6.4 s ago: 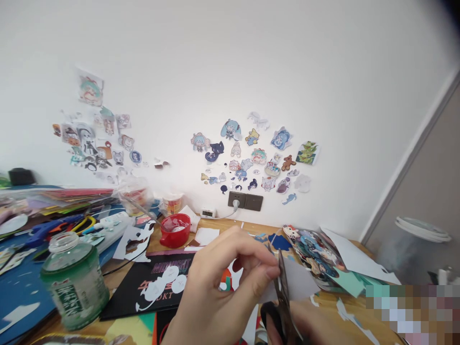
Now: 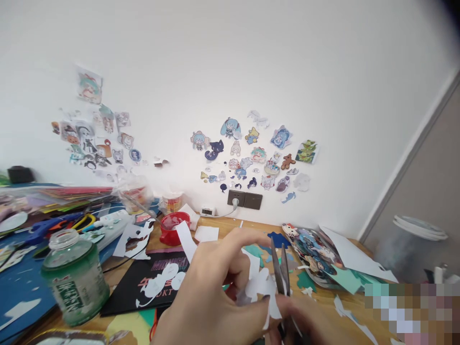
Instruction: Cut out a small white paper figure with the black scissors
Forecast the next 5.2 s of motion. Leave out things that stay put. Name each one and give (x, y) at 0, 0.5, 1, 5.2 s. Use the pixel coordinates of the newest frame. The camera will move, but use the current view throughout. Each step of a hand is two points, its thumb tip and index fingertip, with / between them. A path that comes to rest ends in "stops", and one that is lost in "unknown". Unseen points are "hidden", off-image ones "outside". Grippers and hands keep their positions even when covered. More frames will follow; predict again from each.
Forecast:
white paper sheet with cut holes: (255, 280) (259, 288) (259, 290) (264, 274)
left hand: (267, 293)/(270, 248) (265, 282)/(270, 284) (257, 281)/(273, 291) (299, 295)/(272, 273)

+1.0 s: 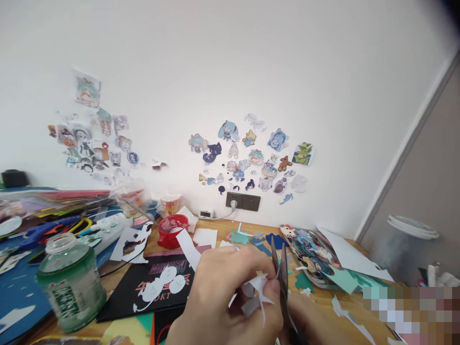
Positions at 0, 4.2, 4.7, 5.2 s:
white paper sheet with cut holes: (255, 289) (260, 273) (257, 269) (266, 286)
left hand: (254, 281)/(269, 290) (294, 293)/(269, 273) (271, 268)/(266, 280) (271, 263)/(262, 275)
right hand: outside/(257, 332) outside/(266, 344) outside/(279, 339) outside

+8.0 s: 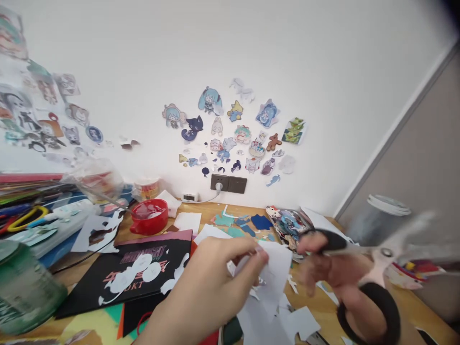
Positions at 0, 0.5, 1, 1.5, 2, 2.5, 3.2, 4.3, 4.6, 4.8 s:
black-handled scissors: (377, 264) (327, 260) (342, 267) (394, 249) (300, 259) (296, 281) (285, 289) (293, 287) (303, 301) (303, 301)
white paper sheet with cut holes: (267, 292) (262, 284) (266, 300) (290, 343) stops
thin white tape roll: hidden hidden (234, 340) (234, 340) (234, 340) (234, 340) (234, 340) (244, 308) (254, 290) (266, 274)
left hand: (264, 254)/(260, 285) (268, 246)/(263, 266) (266, 244)/(251, 236) (243, 228)/(223, 195) (254, 241)/(239, 205) (254, 285)/(261, 271) (254, 300)/(260, 286) (255, 285)/(252, 279) (257, 270)/(252, 268) (268, 263)/(265, 260)
right hand: (341, 291)/(314, 252) (282, 266)/(283, 244) (289, 266)/(297, 248) (332, 235)/(349, 226) (297, 270)/(315, 282) (317, 301)/(313, 305) (293, 308)/(299, 302) (298, 290)/(305, 290) (302, 288)/(307, 293) (289, 278)/(282, 265)

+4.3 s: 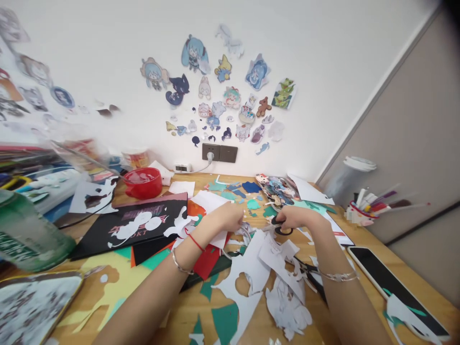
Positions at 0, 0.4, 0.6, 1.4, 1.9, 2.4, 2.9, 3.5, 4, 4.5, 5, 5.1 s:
black-handled scissors: (275, 226) (283, 235) (282, 234) (278, 229) (274, 225) stops
thin white tape roll: (236, 242) (243, 228) (253, 214) (264, 218) (259, 235) (262, 231) (265, 230) (261, 231) (259, 228) (266, 232) (271, 231) (270, 232)
purple cartoon character paper cutout: (247, 231) (247, 231) (247, 231) (243, 222) (244, 222) (245, 223) (248, 229) (251, 227) (241, 241) (240, 242) (251, 239) (250, 240)
left hand: (245, 227)/(243, 224) (246, 214)/(242, 214) (255, 205)/(253, 205) (255, 225)/(254, 210) (253, 229)/(254, 222) (245, 223)/(246, 212) (243, 222)/(240, 225) (249, 222)/(249, 227) (242, 216)/(246, 230) (242, 215)/(247, 229) (247, 219)/(246, 227) (248, 220)/(248, 227)
right hand: (280, 229)/(285, 229) (283, 228)/(287, 231) (272, 217)/(267, 211) (274, 219)/(268, 216) (260, 233)/(256, 234) (260, 231)/(261, 230) (269, 226)/(271, 226) (258, 234)/(256, 224) (260, 232)/(257, 225) (263, 231)/(262, 229) (267, 230)/(269, 232) (265, 232)/(266, 235)

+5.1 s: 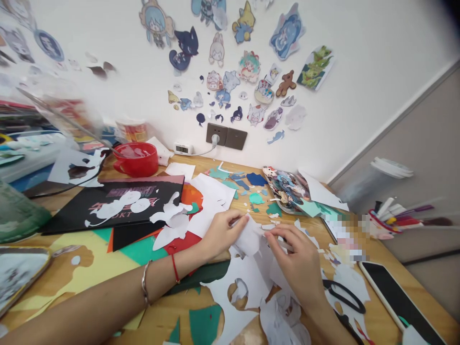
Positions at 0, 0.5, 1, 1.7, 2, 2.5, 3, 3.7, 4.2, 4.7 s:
thin white tape roll: (276, 235) (277, 241) (276, 244) (275, 244) (276, 244) (276, 247) (275, 249) (281, 242) (281, 242) (282, 249)
left hand: (251, 217)/(249, 225) (254, 220)/(253, 228) (256, 223)/(254, 234) (260, 230)/(260, 233) (257, 225)/(252, 237) (264, 237)/(261, 234) (264, 232)/(261, 236) (250, 219)/(248, 225) (261, 247)/(259, 251) (267, 279)/(271, 286)
right hand: (270, 235)/(270, 238) (267, 237)/(266, 239) (265, 237)/(266, 240) (265, 237)/(264, 238) (266, 235)/(266, 234) (264, 238)/(263, 238) (265, 240)/(263, 239) (281, 246)/(271, 235) (276, 235)/(281, 223) (273, 242)/(275, 229)

